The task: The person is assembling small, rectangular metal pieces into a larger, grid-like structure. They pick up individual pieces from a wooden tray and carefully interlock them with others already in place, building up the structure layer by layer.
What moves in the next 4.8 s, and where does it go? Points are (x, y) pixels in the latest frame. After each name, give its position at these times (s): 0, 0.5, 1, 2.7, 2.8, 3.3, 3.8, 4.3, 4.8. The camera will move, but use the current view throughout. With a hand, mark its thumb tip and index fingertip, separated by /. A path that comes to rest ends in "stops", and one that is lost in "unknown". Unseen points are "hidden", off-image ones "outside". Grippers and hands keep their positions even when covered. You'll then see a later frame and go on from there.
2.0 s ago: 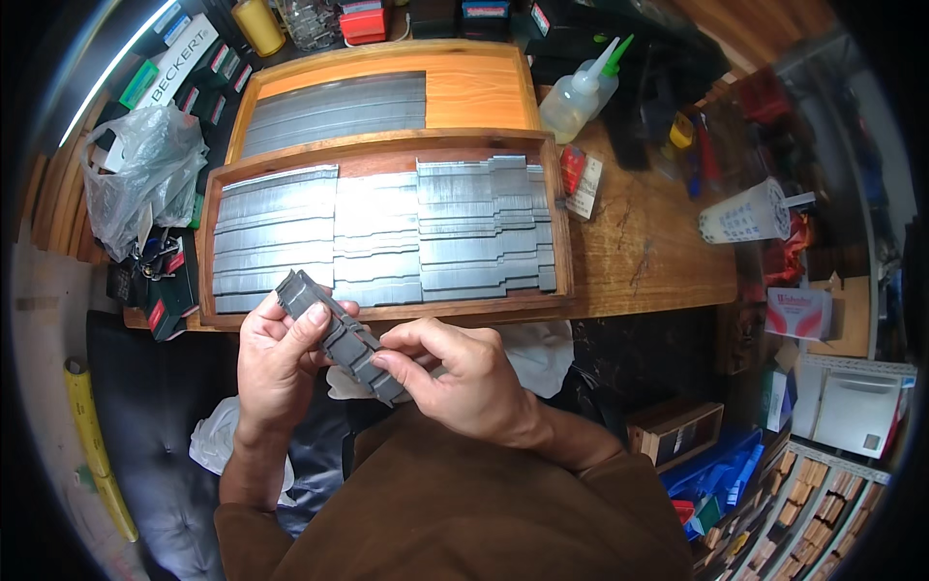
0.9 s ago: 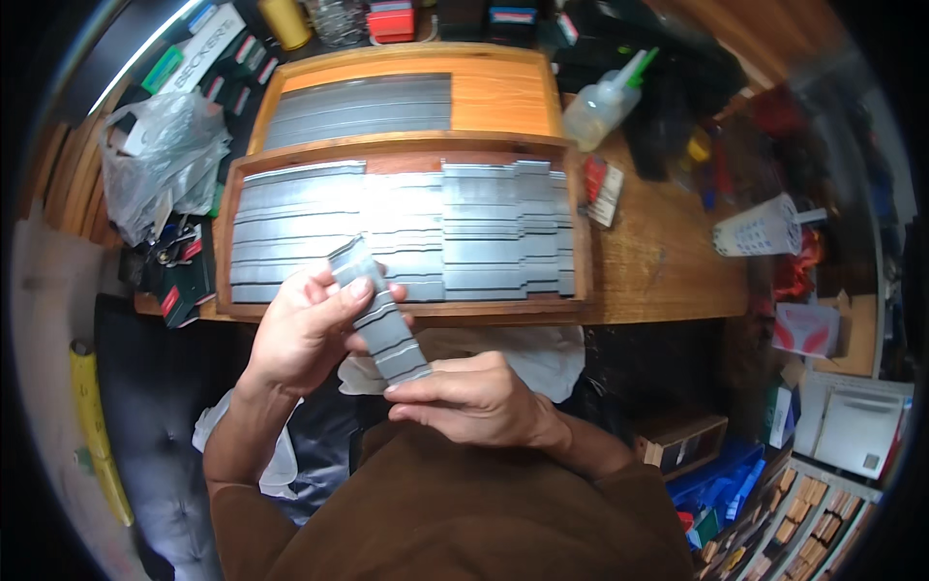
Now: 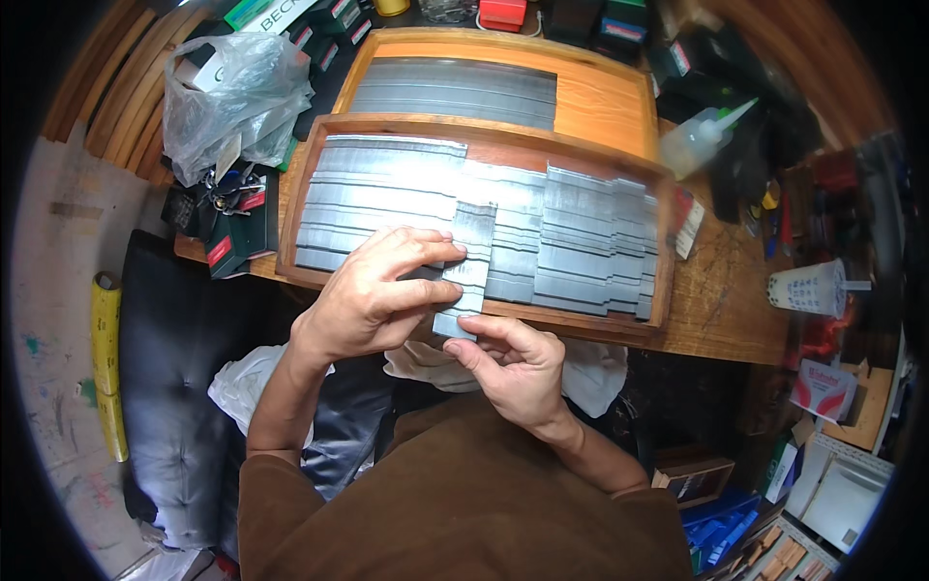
wide stack of flat metal needles: (469, 270) (488, 269) (534, 401) (516, 412) (519, 415) (519, 417) (520, 387) (549, 390) (560, 405)
white cloth rag: (566, 372) (566, 372) (566, 372) (566, 372) (566, 372) (566, 372) (566, 372) (566, 367) (510, 356)
left hand: (426, 306)/(453, 291) (410, 287)/(434, 271) (535, 396)/(543, 378) (530, 397)/(537, 369) (531, 399)/(538, 370) (533, 397)/(539, 373) (535, 367)/(537, 363) (564, 372)/(563, 370) (574, 396)/(574, 386)
right hand: (455, 348)/(460, 321) (477, 351)/(478, 335) (521, 465)/(525, 456) (673, 384)/(625, 365) (673, 383)/(626, 365) (654, 377)/(615, 358) (560, 351)/(562, 344) (620, 371)/(613, 366) (568, 376)/(564, 370)

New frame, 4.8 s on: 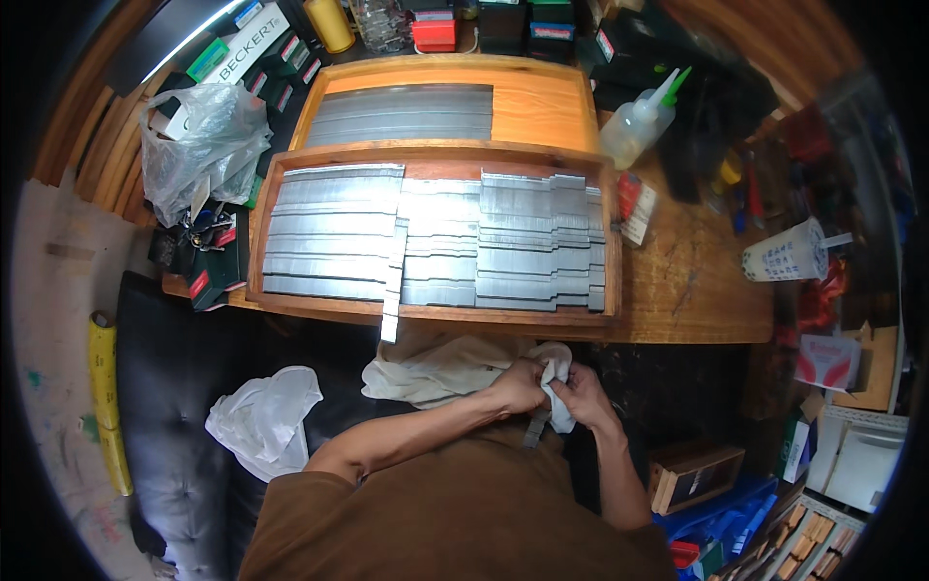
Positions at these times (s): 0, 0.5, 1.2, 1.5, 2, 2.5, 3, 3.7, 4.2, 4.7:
wide stack of flat metal needles: (541, 413) (538, 408) (534, 405) (523, 396) (502, 390) (494, 400) (488, 392) (469, 386) (470, 412) (470, 412)
white cloth rag: (486, 367) (487, 365) (480, 366) (494, 370) (457, 353) stops
left hand: (554, 401)/(554, 391) (552, 404)/(553, 397) (551, 392)/(551, 389) (535, 385)/(537, 378) (510, 368)/(514, 362) (500, 382)/(504, 366) (498, 371)/(501, 368) (476, 396)/(482, 391) stops
right hand: (548, 382)/(544, 377) (579, 356)/(565, 354) (564, 345)/(560, 348) (578, 345)/(560, 355) (528, 450)/(544, 419) (496, 462)/(496, 447) (483, 455)/(484, 438) (472, 385)/(473, 379) (479, 379)/(479, 364) (480, 379)/(482, 366)

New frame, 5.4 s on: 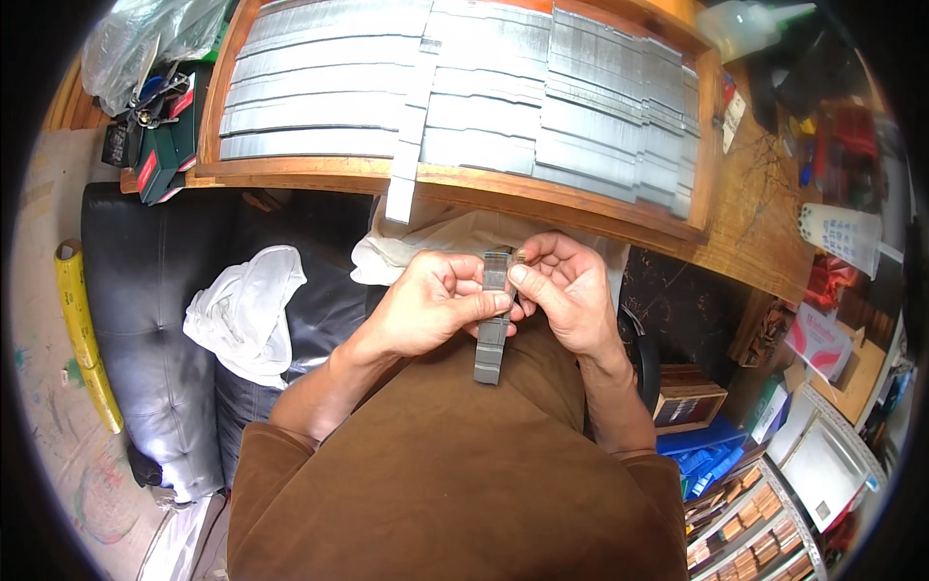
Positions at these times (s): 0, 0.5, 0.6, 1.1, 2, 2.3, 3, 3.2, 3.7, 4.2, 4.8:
wide stack of flat metal needles: (492, 317) (493, 319) (493, 319) (495, 308) (504, 315) (512, 304) (505, 295) (499, 325) (497, 321) (496, 284) (489, 285)
left hand: (510, 298)/(517, 292) (510, 298)/(521, 291) (511, 297)/(520, 292) (511, 288)/(512, 283) (521, 295)/(524, 293) (531, 281)/(536, 280) (528, 267)/(533, 274) (520, 296)/(529, 297) (516, 299)/(526, 296) (516, 253)/(521, 259) (509, 260)/(509, 269)
right hand: (515, 270)/(517, 258) (516, 269)/(512, 267) (518, 268)/(514, 267) (770, 248)/(762, 245) (521, 265)/(518, 262) (530, 251)/(524, 245) (519, 242)/(508, 239) (513, 272)/(504, 270) (516, 277)/(516, 254) (518, 236)/(508, 225) (512, 241)/(508, 229)

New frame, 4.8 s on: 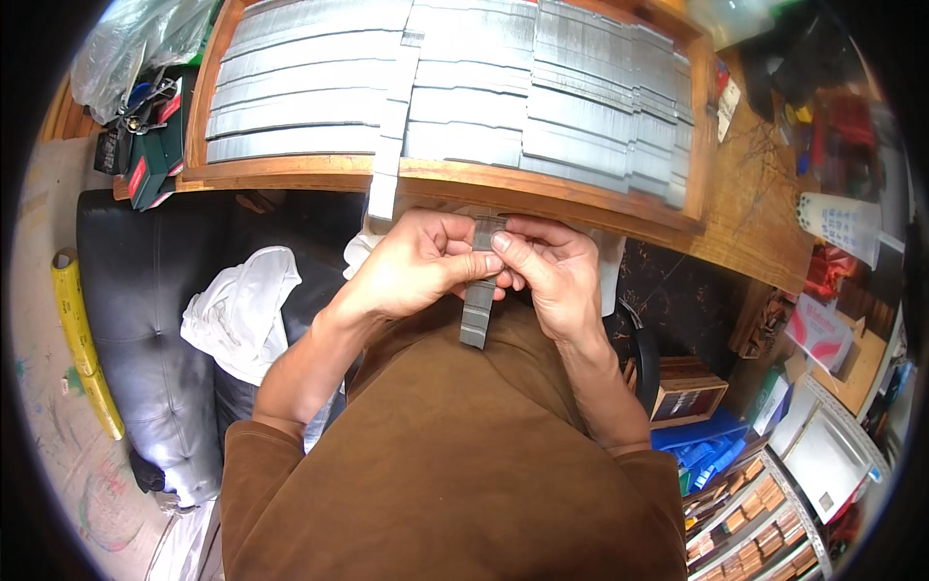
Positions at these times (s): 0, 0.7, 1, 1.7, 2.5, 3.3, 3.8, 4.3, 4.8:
wide stack of flat metal needles: (480, 282) (478, 286) (478, 287) (483, 289) (489, 304) stops
left hand: (500, 256)/(501, 265) (496, 264)/(497, 266) (497, 263)/(494, 273) (501, 262)/(502, 268) (508, 281)/(511, 286) (508, 282)/(508, 289) (508, 279)/(516, 280) (508, 279)/(518, 275) (504, 278)/(510, 273)
right hand: (504, 236)/(500, 224) (501, 246)/(501, 236) (502, 246)/(502, 240) (521, 246)/(519, 245) (541, 268)/(544, 265) (515, 259)/(514, 261) (515, 257)/(512, 255) (514, 255)/(511, 256) (596, 268)/(592, 273)

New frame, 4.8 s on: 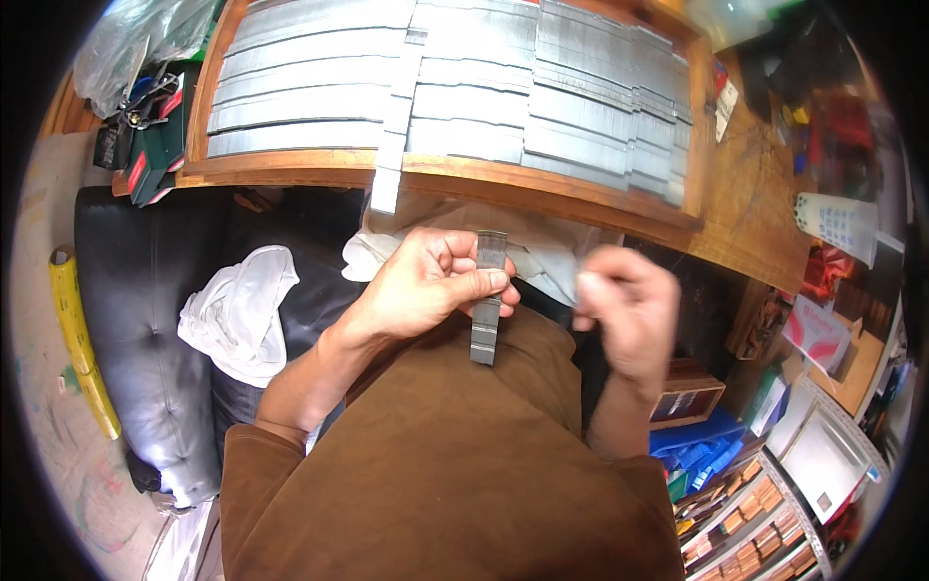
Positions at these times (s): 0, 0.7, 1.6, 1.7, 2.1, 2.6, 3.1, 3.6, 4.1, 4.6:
left hand: (506, 276)/(512, 271) (520, 284)/(526, 285) (517, 284)/(524, 282) (518, 283)/(521, 287) (518, 285)/(524, 287) (517, 281)/(522, 287) (517, 279)/(524, 282) (518, 281)/(525, 280) (513, 271)/(516, 272) (521, 279)/(524, 278)
right hand: (598, 267)/(594, 272) (530, 264)/(527, 268) (518, 266)/(516, 255) (518, 269)/(516, 260) (519, 264)/(519, 262) (518, 262)/(517, 261) (521, 260)/(518, 259) (525, 258)/(522, 258) (629, 265)/(618, 266) (596, 270)/(587, 277)

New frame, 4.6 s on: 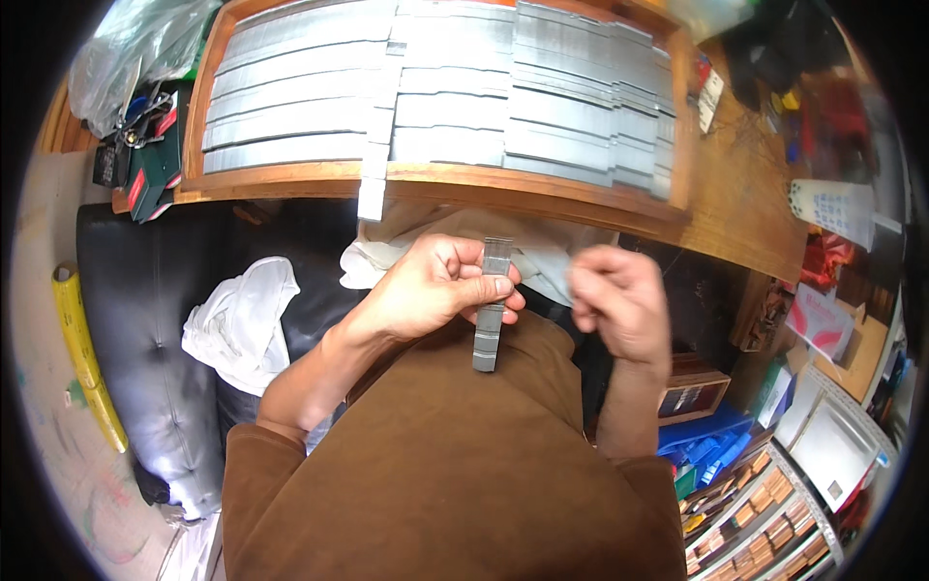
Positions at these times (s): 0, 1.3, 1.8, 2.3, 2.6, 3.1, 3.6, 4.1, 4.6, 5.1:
wide stack of flat metal needles: (491, 304) (495, 283) (495, 276) (492, 278) (497, 288) (496, 281) (489, 318) (486, 281) stops
left hand: (512, 280)/(516, 279) (514, 253)/(514, 248) (513, 249)/(513, 248) (506, 248)/(506, 245) (518, 264)/(518, 258) (513, 257)/(515, 254) (506, 290)/(514, 285) (504, 253)/(507, 258) (499, 251)/(505, 257) (496, 256)/(500, 264)
right hand: (588, 268)/(579, 275) (497, 362)/(512, 342) (512, 330)/(521, 319) (507, 335)/(513, 325) (486, 377)/(487, 359) (478, 369)/(481, 355) (504, 268)/(500, 245) (500, 235)/(496, 230) stops

